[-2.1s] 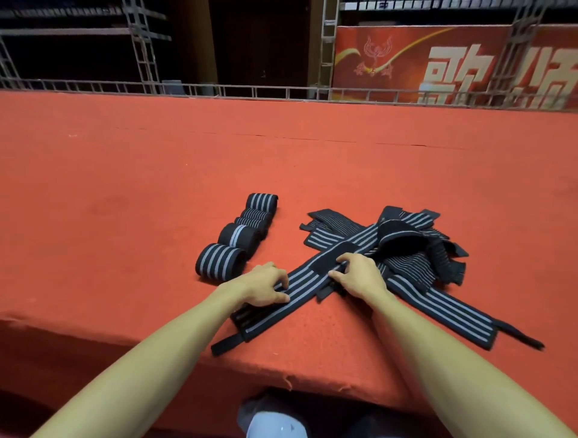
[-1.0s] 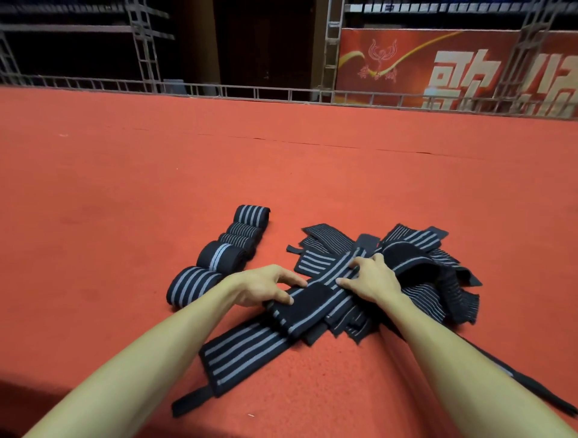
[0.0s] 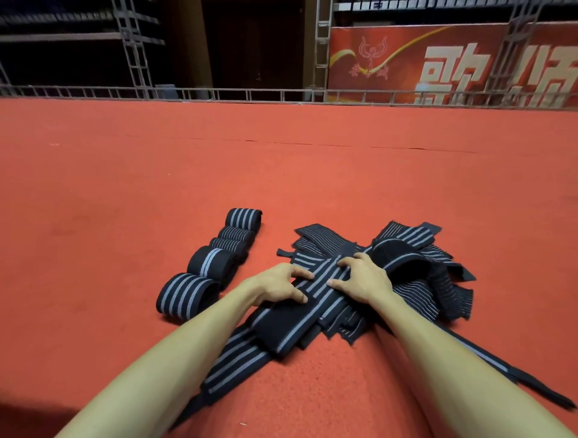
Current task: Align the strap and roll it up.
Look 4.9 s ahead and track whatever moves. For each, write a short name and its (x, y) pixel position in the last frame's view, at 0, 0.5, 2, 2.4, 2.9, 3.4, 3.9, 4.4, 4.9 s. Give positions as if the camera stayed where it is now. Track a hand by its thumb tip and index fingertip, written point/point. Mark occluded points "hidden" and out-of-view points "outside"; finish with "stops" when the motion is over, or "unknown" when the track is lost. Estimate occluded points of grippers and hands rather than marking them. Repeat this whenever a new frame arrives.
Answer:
black wrist strap with grey stripes: (284, 323) (288, 330) (295, 321) (310, 304) (374, 261) (463, 229) (516, 194) (558, 273) (520, 287)
black wrist strap with grey stripes: (396, 256) (396, 256) (396, 256) (396, 256) (396, 256) (396, 256) (396, 256) (396, 256) (354, 277)
left hand: (308, 298)/(315, 277) (309, 291)/(325, 265) (335, 238)/(344, 212) (360, 183)/(343, 149) (414, 98)/(424, 79) (479, 184)/(517, 131) (428, 293)/(455, 223) (486, 361)/(505, 290) (460, 303)/(462, 282)
right hand: (325, 280)/(339, 262) (331, 272)/(339, 257) (351, 228)/(337, 214) (370, 194)/(357, 168) (434, 120)/(444, 86) (539, 35)/outside outside outside (573, 147)/outside

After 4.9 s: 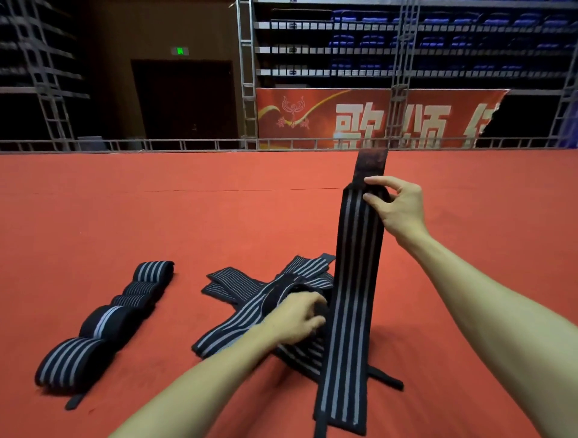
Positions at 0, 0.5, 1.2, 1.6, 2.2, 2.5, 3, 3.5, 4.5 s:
black wrist strap with grey stripes: (352, 298) (357, 313) (360, 312) (359, 311) (355, 290) (345, 284) (345, 286) (343, 286) (347, 189)
black wrist strap with grey stripes: (257, 312) (305, 277) (310, 283) (292, 285) (259, 276) (255, 297) (245, 311) (247, 303) (243, 175)
left hand: (323, 318)/(326, 301) (329, 283)/(327, 278) (319, 284)/(328, 281) (293, 273)/(317, 263) (273, 224)/(293, 210) (274, 219)/(282, 206) (263, 246)/(279, 242) (257, 224)/(275, 212) (199, 43)/(214, 1)
right hand: (364, 195)/(363, 180) (367, 236)/(366, 224) (377, 238)/(376, 225) (370, 235)/(368, 223) (355, 203)/(352, 188) (342, 189)/(338, 173) (340, 197)/(334, 180) (341, 188)/(335, 170) (364, 56)/(360, 20)

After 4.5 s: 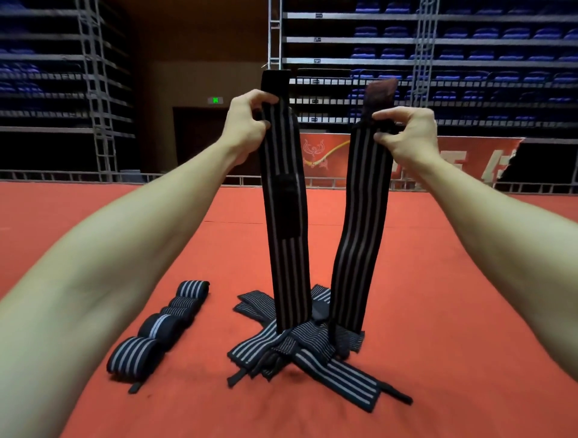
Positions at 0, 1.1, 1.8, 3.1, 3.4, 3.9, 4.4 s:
black wrist strap with grey stripes: (361, 226) (331, 243) (329, 255) (330, 274) stops
black wrist strap with grey stripes: (287, 212) (287, 235) (317, 260) (321, 279) stops
left hand: (265, 127)/(277, 103) (283, 152)/(290, 131) (316, 175)/(330, 150) (314, 170)/(311, 150) (314, 169)/(315, 160) (323, 162)/(324, 159) (322, 159)/(323, 154)
right hand: (374, 136)/(371, 115) (336, 151)/(334, 132) (329, 154)/(331, 145) (327, 169)/(331, 167) (326, 163)/(334, 163) (335, 159)/(336, 160) (337, 157)/(337, 155)

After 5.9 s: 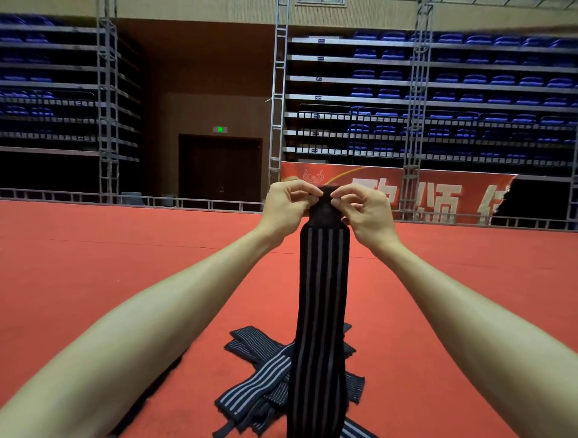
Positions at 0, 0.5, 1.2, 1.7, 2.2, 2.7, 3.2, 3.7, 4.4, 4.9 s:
black wrist strap with grey stripes: (322, 321) (321, 316) (318, 310) (326, 308) (322, 297) (319, 283) (315, 331) (288, 402) (289, 414) (287, 427)
black wrist strap with grey stripes: (319, 323) (318, 318) (316, 312) (324, 310) (320, 298) (317, 285) (314, 334) (288, 404) (289, 416) (287, 427)
left hand: (312, 200)/(321, 196) (314, 190)/(321, 181) (316, 228)/(313, 190) (326, 293)/(326, 242) (321, 332)/(326, 277) (311, 354)/(321, 303) (314, 396)/(314, 334) outside/(287, 397) outside/(287, 430) (283, 350)/(285, 341)
right hand: (334, 200)/(330, 198) (323, 219)/(321, 188) (324, 205)/(326, 176) (327, 207)/(326, 182) (332, 199)/(332, 175) (340, 192)/(343, 168) (331, 229)/(332, 206) (308, 305)/(307, 284) (299, 345)/(296, 324) (282, 370)/(279, 346)

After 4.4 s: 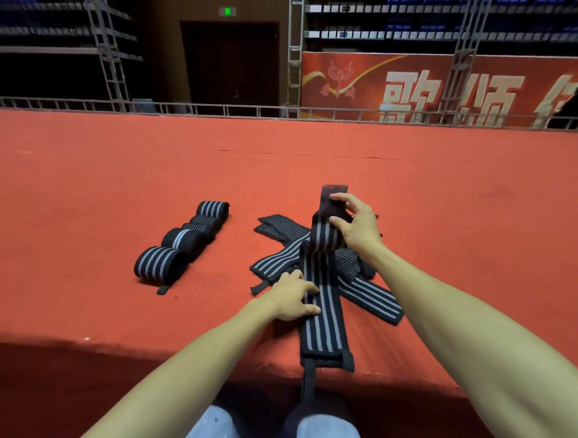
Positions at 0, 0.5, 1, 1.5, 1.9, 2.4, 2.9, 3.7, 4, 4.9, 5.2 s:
black wrist strap with grey stripes: (321, 275) (318, 286) (320, 248) (318, 235) (317, 231) (317, 228) (319, 225) stops
black wrist strap with grey stripes: (321, 277) (318, 286) (320, 248) (318, 235) (317, 231) (317, 228) (319, 225) stops
left hand: (321, 306)/(317, 289) (314, 225)/(316, 217) (320, 203)/(318, 191) (311, 184)/(310, 177) (313, 184)/(313, 176) (315, 185)/(319, 177) (319, 178)/(319, 179) (315, 182)/(316, 177) (317, 183)/(320, 177) (318, 178)/(319, 183) (316, 178)/(317, 176)
right hand: (331, 219)/(329, 198) (313, 242)/(310, 221) (323, 200)/(322, 195) (318, 195)/(320, 189) (318, 191)/(321, 188) (322, 184)/(322, 181) (323, 185)/(322, 182) (320, 180)/(319, 178) (324, 183)/(323, 179) (320, 184)/(321, 176) (320, 179)/(321, 171)

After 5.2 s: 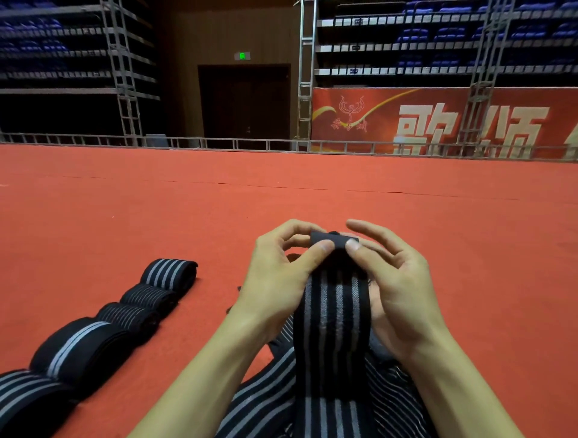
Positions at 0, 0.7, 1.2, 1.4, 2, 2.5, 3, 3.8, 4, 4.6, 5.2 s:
black wrist strap with grey stripes: (332, 343) (337, 335) (335, 323) (335, 321) (339, 317) (338, 307) (341, 296) (340, 300) (340, 299) (344, 290) (345, 290)
black wrist strap with grey stripes: (332, 343) (337, 335) (335, 323) (335, 321) (339, 317) (338, 307) (341, 296) (340, 300) (340, 299) (344, 290) (345, 290)
left hand: (328, 241)/(332, 237) (344, 269)/(337, 247) (333, 267)/(331, 229) (330, 263)/(334, 227) (342, 243)/(336, 239) (336, 260)/(330, 242) (341, 256)/(327, 217) (343, 243)/(337, 234) (343, 253)/(335, 230) (338, 277)/(336, 230) (338, 270)/(337, 237)
right hand: (338, 247)/(341, 227) (344, 254)/(338, 245) (335, 269)/(350, 228) (343, 259)/(343, 225) (339, 257)/(346, 243) (353, 246)/(349, 218) (348, 257)/(354, 220) (338, 255)/(348, 237) (345, 264)/(351, 234) (337, 269)/(358, 230) (352, 259)/(358, 241)

